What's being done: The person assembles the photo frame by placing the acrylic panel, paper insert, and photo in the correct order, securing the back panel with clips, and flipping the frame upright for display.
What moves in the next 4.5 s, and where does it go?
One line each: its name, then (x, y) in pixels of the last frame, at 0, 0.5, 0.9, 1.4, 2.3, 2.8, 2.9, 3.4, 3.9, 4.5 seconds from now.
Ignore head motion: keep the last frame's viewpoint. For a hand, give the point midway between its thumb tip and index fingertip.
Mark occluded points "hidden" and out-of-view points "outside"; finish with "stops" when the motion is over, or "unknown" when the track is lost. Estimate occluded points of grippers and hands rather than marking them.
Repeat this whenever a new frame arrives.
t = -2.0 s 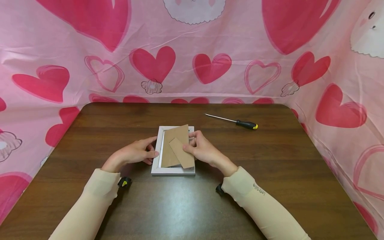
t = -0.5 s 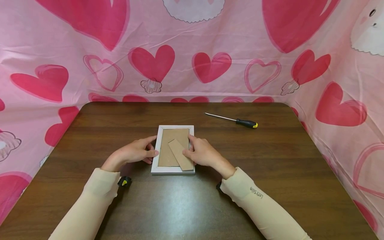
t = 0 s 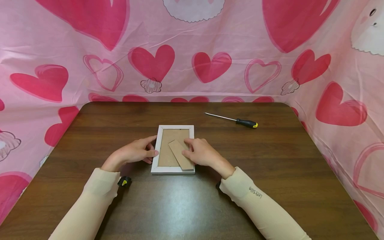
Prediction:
screwdriver with black and yellow handle: (234, 120) (234, 120) (234, 120) (234, 120) (234, 120) (234, 120) (234, 120) (233, 120) (234, 120) (221, 129)
right hand: (182, 147) (181, 146) (181, 146) (181, 146) (183, 145) (218, 120) (227, 118) (242, 122) (244, 122) (227, 133)

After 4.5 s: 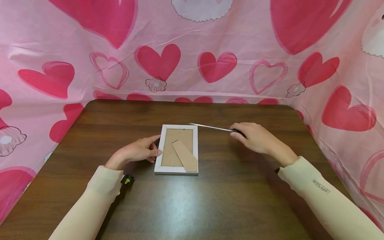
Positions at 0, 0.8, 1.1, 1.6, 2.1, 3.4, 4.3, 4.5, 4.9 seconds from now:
screwdriver with black and yellow handle: (228, 130) (212, 163) (211, 165) (211, 166) stops
right hand: (231, 134) (219, 167) (218, 169) (216, 171) (213, 174) stops

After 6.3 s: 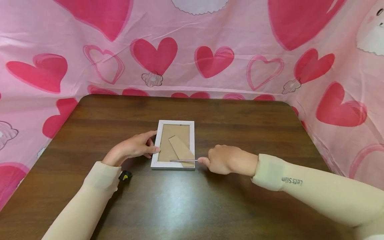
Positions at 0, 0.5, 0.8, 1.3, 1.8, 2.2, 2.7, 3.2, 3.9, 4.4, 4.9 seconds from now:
screwdriver with black and yellow handle: (205, 161) (205, 159) (205, 158) (205, 157) (219, 142) (225, 142) (224, 143) (223, 143) (222, 141) stops
right hand: (208, 168) (206, 164) (209, 161) (208, 162) (224, 148) (229, 147) (228, 148) (228, 148) (227, 146) stops

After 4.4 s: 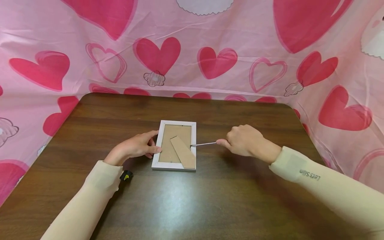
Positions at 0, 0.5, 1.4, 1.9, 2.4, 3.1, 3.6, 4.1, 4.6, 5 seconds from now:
screwdriver with black and yellow handle: (223, 142) (223, 142) (223, 142) (223, 142) (223, 140) (222, 138) (221, 137) (219, 134) (222, 139) (222, 138)
right hand: (228, 146) (227, 146) (228, 147) (228, 146) (225, 144) (224, 142) (221, 141) (221, 139) (225, 142) (226, 143)

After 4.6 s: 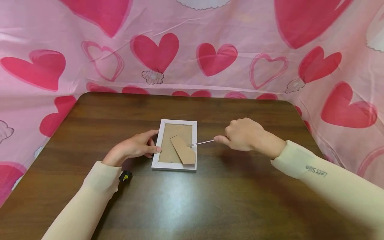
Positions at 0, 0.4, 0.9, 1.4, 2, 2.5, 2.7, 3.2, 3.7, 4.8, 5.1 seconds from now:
screwdriver with black and yellow handle: (223, 139) (223, 138) (218, 131) (212, 125) (213, 129) (215, 130) (214, 129) (214, 129) (214, 129) (212, 127) (212, 127)
right hand: (226, 142) (227, 143) (221, 134) (209, 127) (215, 134) (216, 133) (216, 133) (217, 133) (215, 133) (211, 130) (211, 131)

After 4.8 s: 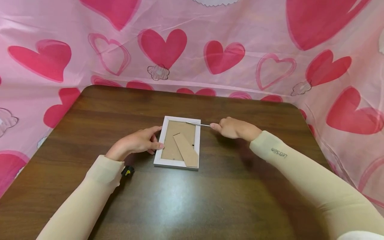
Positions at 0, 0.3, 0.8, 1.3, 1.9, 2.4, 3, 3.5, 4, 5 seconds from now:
screwdriver with black and yellow handle: (217, 127) (216, 126) (217, 128) (216, 128) (215, 127) (217, 129) (220, 124) (205, 136) (200, 138) (200, 138)
right hand: (215, 130) (216, 131) (216, 133) (216, 133) (213, 132) (214, 133) (218, 129) (202, 143) (197, 143) (196, 143)

